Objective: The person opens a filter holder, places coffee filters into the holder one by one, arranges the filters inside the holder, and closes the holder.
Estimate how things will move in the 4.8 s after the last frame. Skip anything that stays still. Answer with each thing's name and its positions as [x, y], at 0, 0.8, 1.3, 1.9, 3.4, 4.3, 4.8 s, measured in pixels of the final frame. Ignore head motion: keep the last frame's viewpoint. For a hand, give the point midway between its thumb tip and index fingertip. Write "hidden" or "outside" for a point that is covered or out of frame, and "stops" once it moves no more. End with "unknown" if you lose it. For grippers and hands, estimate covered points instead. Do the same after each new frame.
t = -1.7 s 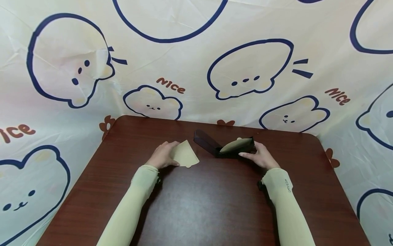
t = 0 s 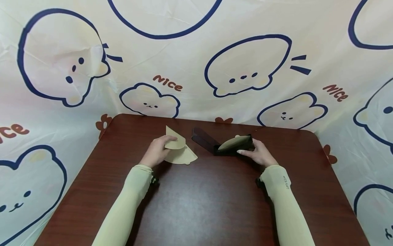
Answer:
tan paper coffee filter: [175, 139] [168, 133] [168, 132] [168, 128] [185, 112] [215, 116] [227, 120]
left hand: [170, 144] [160, 134] [157, 130] [157, 128] [175, 116] [202, 117] [216, 121]

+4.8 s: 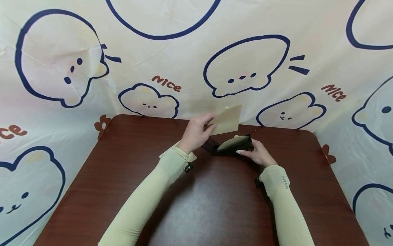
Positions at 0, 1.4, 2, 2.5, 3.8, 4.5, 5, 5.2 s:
tan paper coffee filter: [226, 120] [236, 138] [237, 138] [238, 139] stops
left hand: [215, 122] [226, 135] [227, 138] [226, 140] stops

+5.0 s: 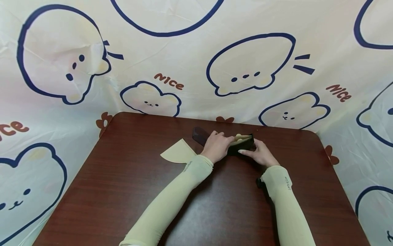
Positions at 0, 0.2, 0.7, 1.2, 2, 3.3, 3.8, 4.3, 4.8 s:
left hand: [228, 143] [228, 143] [228, 141] [228, 140] [220, 125] [174, 138] [176, 150] [176, 151] [178, 147]

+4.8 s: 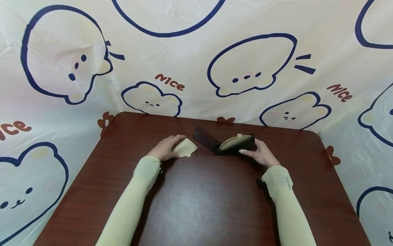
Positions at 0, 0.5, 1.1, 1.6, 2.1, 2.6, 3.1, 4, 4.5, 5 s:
tan paper coffee filter: [185, 148] [180, 141] [181, 137] [177, 138] [178, 137] [177, 131] [176, 126] [182, 110] [192, 106] [209, 108]
left hand: [179, 147] [175, 145] [175, 137] [172, 135] [171, 135] [169, 132] [168, 128] [171, 113] [180, 110] [196, 112]

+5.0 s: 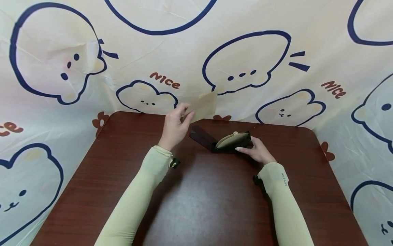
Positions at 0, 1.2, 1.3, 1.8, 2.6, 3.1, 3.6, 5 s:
tan paper coffee filter: [202, 107] [235, 131] [236, 131] [236, 135] stops
left hand: [191, 111] [221, 129] [221, 129] [224, 131] [225, 136] [225, 137] [225, 138] [226, 140]

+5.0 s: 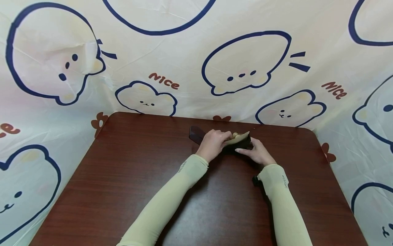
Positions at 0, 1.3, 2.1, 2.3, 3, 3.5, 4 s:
left hand: [226, 141] [225, 140] [223, 132] [212, 125] [192, 131] [198, 129] [213, 128]

